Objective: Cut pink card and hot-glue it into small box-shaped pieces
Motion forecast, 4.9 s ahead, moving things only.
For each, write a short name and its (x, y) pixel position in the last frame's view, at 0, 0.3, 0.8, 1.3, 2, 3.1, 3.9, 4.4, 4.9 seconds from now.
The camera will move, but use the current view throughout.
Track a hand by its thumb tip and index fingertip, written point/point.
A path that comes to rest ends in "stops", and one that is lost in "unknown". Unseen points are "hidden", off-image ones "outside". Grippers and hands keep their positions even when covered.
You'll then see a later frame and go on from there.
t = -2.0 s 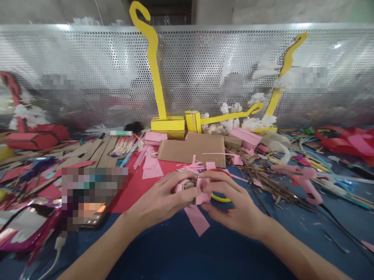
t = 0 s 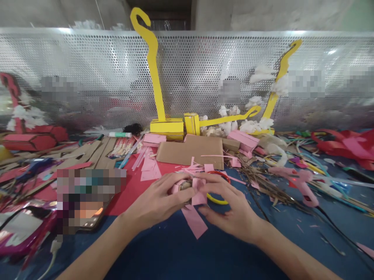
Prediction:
pink card-covered cardboard box: (183, 189) (166, 176) (169, 182) (162, 191) (167, 210) (168, 201) (167, 201) (166, 199) (168, 198)
small pink card square: (199, 191) (171, 154) (165, 149) (169, 154) (178, 166) (173, 164) (175, 168) (175, 168) (168, 158)
scissors with yellow and red handles: (215, 195) (215, 195) (207, 183) (215, 174) (204, 183) (212, 173) (205, 179) (206, 178) (215, 172)
left hand: (182, 197)/(195, 194) (170, 173)/(163, 156) (162, 159)/(165, 155) (158, 162)/(174, 167) (168, 169)/(184, 181) (174, 170)/(173, 164) (176, 179)/(177, 166) (177, 178)/(178, 168) (167, 166)/(170, 161)
right hand: (202, 204)/(199, 192) (213, 187)/(209, 176) (222, 189)/(214, 183) (211, 178)/(214, 166) (213, 190)/(206, 175) (211, 186)/(217, 166) (215, 186)/(212, 171) (219, 185)/(214, 173) (213, 183)/(217, 164)

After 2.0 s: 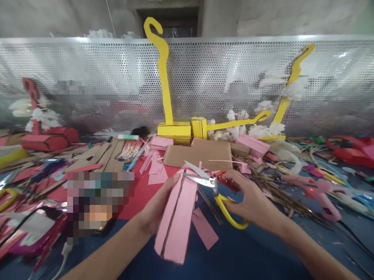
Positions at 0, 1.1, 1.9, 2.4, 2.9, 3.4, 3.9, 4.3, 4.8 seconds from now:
pink card-covered cardboard box: (177, 217) (179, 208) (178, 208) (177, 206) (179, 205) (172, 214) (173, 218) (173, 219) (171, 209)
small pink card square: (188, 171) (183, 169) (186, 173) (186, 173) (179, 163) (183, 163) (187, 169) (186, 170) (182, 163)
scissors with yellow and red handles: (219, 191) (227, 180) (219, 187) (220, 186) (230, 180) (219, 186) (217, 188) (216, 186) (228, 177)
left hand: (178, 174)/(194, 187) (185, 175)/(183, 168) (187, 185)/(188, 171) (188, 184)/(188, 173) (178, 171)/(180, 166) (169, 170)/(188, 180) (175, 173)/(191, 185) (175, 173)/(192, 187) (174, 169)/(188, 174)
right hand: (224, 197)/(217, 182) (222, 194)/(228, 172) (226, 194)/(223, 177) (230, 192)/(225, 179) (224, 191)/(228, 170) (224, 196)/(221, 178) (223, 198)/(218, 180) (225, 195)/(220, 181) (224, 189)/(229, 171)

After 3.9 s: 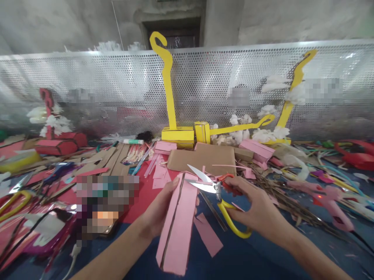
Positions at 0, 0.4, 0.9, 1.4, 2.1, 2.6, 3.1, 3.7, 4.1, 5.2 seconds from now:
pink card-covered cardboard box: (178, 223) (177, 224) (176, 214) (178, 226) (178, 221) (179, 225) (179, 225) (184, 217) (182, 198) (186, 185)
small pink card square: (191, 174) (190, 174) (186, 168) (192, 178) (190, 173) (191, 176) (192, 177) (187, 169) (200, 187) (215, 214)
scissors with yellow and red handles: (220, 193) (220, 191) (232, 182) (223, 191) (228, 188) (225, 192) (225, 191) (228, 184) (223, 194) (222, 196)
pink hot glue gun: (325, 195) (325, 195) (325, 195) (325, 195) (325, 195) (325, 195) (325, 195) (325, 195) (325, 195) (331, 186)
left hand: (179, 178)/(195, 190) (179, 178)/(196, 192) (179, 174)/(192, 179) (185, 179)/(195, 181) (182, 177)/(194, 186) (184, 179)/(193, 180) (186, 180)/(193, 181) (182, 177)/(192, 179) (193, 208)/(192, 189) (194, 192)/(186, 171)
right hand: (227, 203)/(222, 185) (229, 201)/(224, 186) (228, 195)/(233, 176) (230, 201)/(224, 186) (225, 200)/(228, 182) (229, 201)/(226, 188) (228, 200)/(229, 191) (225, 193)/(228, 183) (226, 196)/(225, 187) (334, 193)/(339, 202)

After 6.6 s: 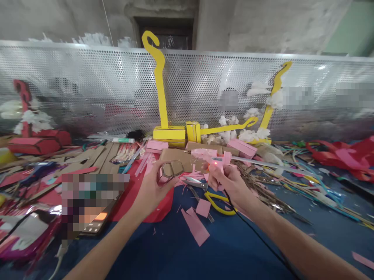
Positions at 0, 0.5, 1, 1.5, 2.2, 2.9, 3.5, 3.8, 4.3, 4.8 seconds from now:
pink card-covered cardboard box: (170, 171) (176, 178) (179, 181) (180, 181) (180, 181) (180, 182) (179, 180) stops
pink hot glue gun: (214, 159) (220, 163) (215, 175) (214, 174) (215, 173) stops
left hand: (177, 176)/(172, 163) (180, 185)/(178, 169) (181, 186)/(181, 172) (179, 185)/(180, 172) stops
right hand: (211, 164)/(215, 183) (221, 169)/(220, 187) (215, 187)/(212, 194) (214, 185)/(222, 201) (214, 181)/(224, 201) (213, 184)/(223, 202) (213, 182)/(224, 202) (214, 180)/(225, 202) stops

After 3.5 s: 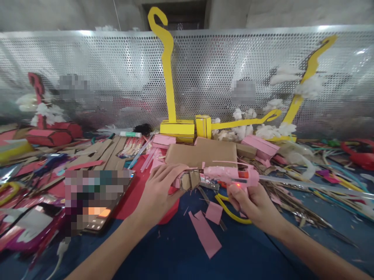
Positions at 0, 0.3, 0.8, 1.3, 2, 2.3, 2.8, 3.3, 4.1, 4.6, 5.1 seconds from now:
pink card-covered cardboard box: (187, 180) (187, 179) (186, 179) (186, 178) (185, 177) (184, 176) (182, 173) (184, 176) (181, 173) stops
left hand: (187, 184)/(189, 170) (186, 184)/(188, 170) (186, 183)/(188, 169) (186, 183)/(187, 169) (184, 182)/(186, 167) (184, 181)/(184, 166) (182, 180)/(182, 164) (185, 183)/(184, 166) (183, 181)/(181, 164) stops

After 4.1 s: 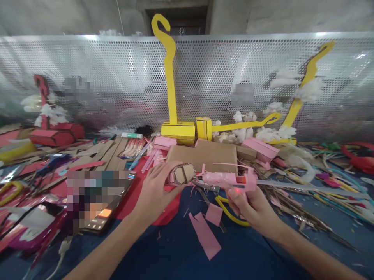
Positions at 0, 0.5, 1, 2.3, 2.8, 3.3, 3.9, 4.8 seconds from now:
pink card-covered cardboard box: (182, 174) (183, 174) (182, 174) (181, 174) (182, 175) (188, 183) (188, 183) (184, 177)
left hand: (184, 182)/(182, 165) (184, 183)/(182, 165) (185, 182)/(180, 165) (186, 181)/(181, 165) (188, 184)/(183, 166) (188, 189)/(190, 173) (188, 188)/(189, 173) (187, 186)/(184, 167)

